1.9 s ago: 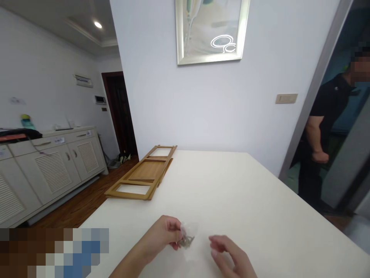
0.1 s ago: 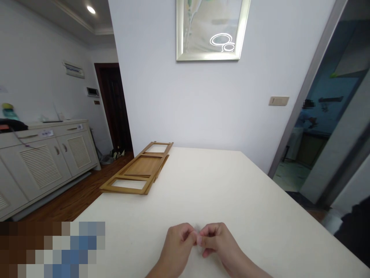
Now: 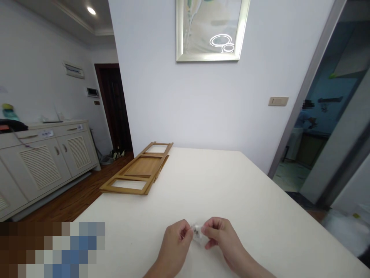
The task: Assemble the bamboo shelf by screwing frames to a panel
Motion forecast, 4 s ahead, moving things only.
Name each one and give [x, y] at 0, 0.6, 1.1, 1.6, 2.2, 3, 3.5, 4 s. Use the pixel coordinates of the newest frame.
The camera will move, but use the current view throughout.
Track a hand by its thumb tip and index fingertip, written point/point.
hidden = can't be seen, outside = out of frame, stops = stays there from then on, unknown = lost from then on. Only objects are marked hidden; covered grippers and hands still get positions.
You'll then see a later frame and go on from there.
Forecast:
small clear plastic bag: [197, 234] [199, 229] [199, 231] [200, 231] [201, 232] [200, 228] [189, 217] [181, 233]
bunch of brass-colored screws: [197, 231] [194, 232] [197, 233] [199, 233] [202, 236] [205, 243] [209, 240] hidden
left hand: [191, 232]/[191, 241] [200, 246]/[196, 218] [192, 224]/[188, 212] [194, 227]/[193, 218] [195, 229]/[194, 219] [195, 227]/[193, 221] [179, 211]/[178, 209] [171, 221]/[174, 222]
right hand: [201, 230]/[204, 235] [206, 222]/[211, 221] [205, 236]/[196, 225] [205, 234]/[196, 225] [206, 232]/[197, 225] [204, 224]/[196, 224] [203, 229]/[201, 228] [216, 247]/[211, 251]

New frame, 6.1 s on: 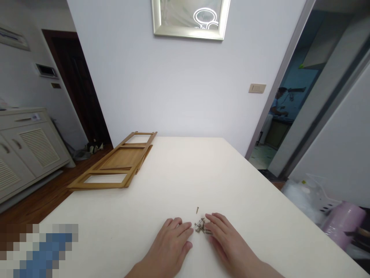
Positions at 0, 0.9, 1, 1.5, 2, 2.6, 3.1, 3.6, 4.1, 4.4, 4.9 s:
small clear plastic bag: hidden hidden hidden hidden [173, 228] [167, 230] [165, 231] stops
bunch of brass-colored screws: [201, 225] [209, 227] [208, 227] [205, 229] [206, 229] [202, 231] [209, 225] [207, 227] [207, 227] [207, 227] [201, 220]
silver hex key: [189, 235] [189, 235] [189, 235] [189, 235] [189, 235] [189, 235] [189, 235] [171, 240] [237, 224] [236, 228] [231, 236]
left hand: [187, 241]/[195, 231] [177, 230]/[185, 238] [176, 230]/[185, 240] [174, 232]/[185, 241] [168, 220]/[176, 218] [157, 232]/[154, 229] [156, 227]/[149, 232] [155, 227]/[150, 231] [155, 228]/[148, 232] [156, 225]/[147, 232] [158, 239]/[152, 233]
right hand: [211, 238]/[201, 227] [226, 233]/[219, 216] [223, 238]/[215, 219] [216, 244]/[207, 222] [222, 239]/[214, 219] [210, 260]/[200, 231] [194, 234]/[189, 234] [184, 237]/[178, 240] [240, 221]/[237, 223] [238, 228]/[237, 228] [197, 232]/[193, 229]

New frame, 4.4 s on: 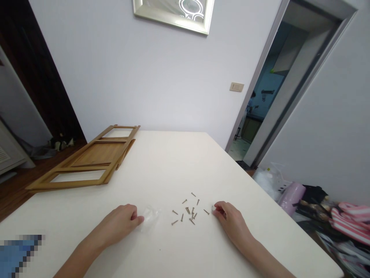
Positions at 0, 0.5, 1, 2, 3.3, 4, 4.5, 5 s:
bunch of brass-colored screws: [190, 212] [185, 206] [180, 217] [177, 213] [182, 215] [186, 216] [185, 216] [172, 213]
left hand: [140, 216]/[131, 224] [143, 229]/[136, 225] [147, 217]/[148, 209] [140, 215]/[147, 206] [142, 211]/[148, 205] [142, 227]/[148, 214] stops
right hand: [216, 209]/[215, 209] [181, 217]/[177, 215] [157, 205]/[164, 209] [179, 213]/[175, 209] [188, 215]/[183, 221] [191, 215]/[188, 219] [190, 216]/[187, 220] [177, 211]/[172, 213]

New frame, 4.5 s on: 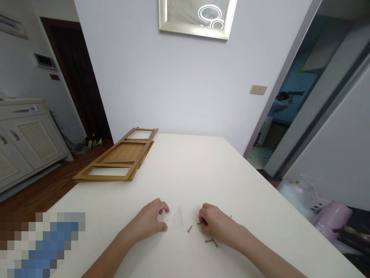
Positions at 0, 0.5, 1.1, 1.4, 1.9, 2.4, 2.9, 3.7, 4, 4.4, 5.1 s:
bunch of brass-colored screws: [203, 222] [190, 218] [175, 220] stops
left hand: [162, 227]/[167, 214] [163, 227]/[168, 214] [164, 227]/[168, 214] [164, 226]/[169, 214] [186, 230]/[186, 234] [191, 230]/[192, 235] [191, 232]/[191, 238] [169, 216]/[169, 223] [168, 217]/[171, 221] [167, 214]/[172, 215] [194, 230]/[195, 237]
right hand: [209, 223]/[206, 227] [195, 216]/[190, 217] [196, 212]/[190, 209] [211, 250]/[201, 219] [208, 228]/[204, 233] [207, 230]/[204, 238] [201, 231]/[201, 237] [184, 227]/[182, 226] [179, 222]/[176, 224] [209, 210]/[210, 213] [213, 222]/[210, 229]

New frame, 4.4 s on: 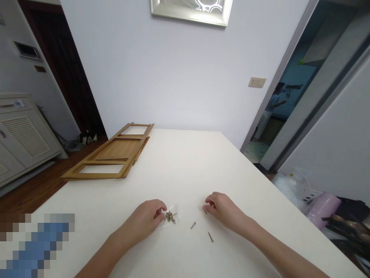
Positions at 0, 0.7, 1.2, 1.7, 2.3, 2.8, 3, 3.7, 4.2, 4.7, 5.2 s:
small clear plastic bag: [171, 216] [171, 216] [171, 216] [171, 216] [171, 216] [168, 216] [164, 216] [113, 203] [111, 204] [120, 201] [181, 237]
bunch of brass-colored screws: [170, 217] [170, 217] [170, 217] [170, 217] [170, 217] [166, 215] [162, 215] [110, 203] [110, 204] [141, 222] [177, 243]
silver hex key: [233, 219] [233, 219] [233, 219] [233, 219] [233, 219] [233, 219] [235, 219] [233, 220] [233, 219] [236, 218] [240, 223]
left hand: [162, 211]/[167, 212] [190, 225]/[191, 233] [191, 230]/[194, 235] [165, 205]/[167, 212] [163, 207]/[170, 207] [168, 217]/[174, 213] [160, 217]/[167, 213] [112, 207]/[121, 200] [108, 182]/[112, 175] [114, 205]/[120, 199] [175, 255]/[185, 236]
right hand: [205, 205]/[206, 208] [209, 217]/[205, 224] [217, 238]/[210, 241] [191, 214]/[189, 216] [183, 207]/[178, 211] [234, 206]/[232, 208] [236, 212]/[234, 212] [232, 215]/[230, 219] [232, 216]/[230, 218] [234, 217]/[232, 218] [236, 218]/[232, 222]

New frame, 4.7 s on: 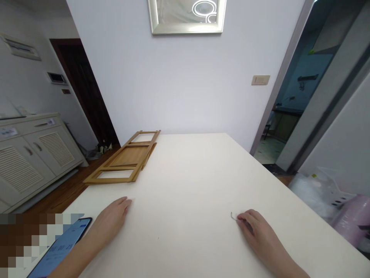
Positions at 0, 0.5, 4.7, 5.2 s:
small clear plastic bag: [131, 204] [187, 240] hidden hidden
bunch of brass-colored screws: [149, 224] [184, 245] hidden hidden
bamboo ladder-shaped side frame: [127, 154] [127, 154] [178, 169] [179, 168]
left hand: [125, 207]/[131, 202] [182, 257]/[191, 238] [189, 202]/[192, 202] [192, 205]/[194, 204]

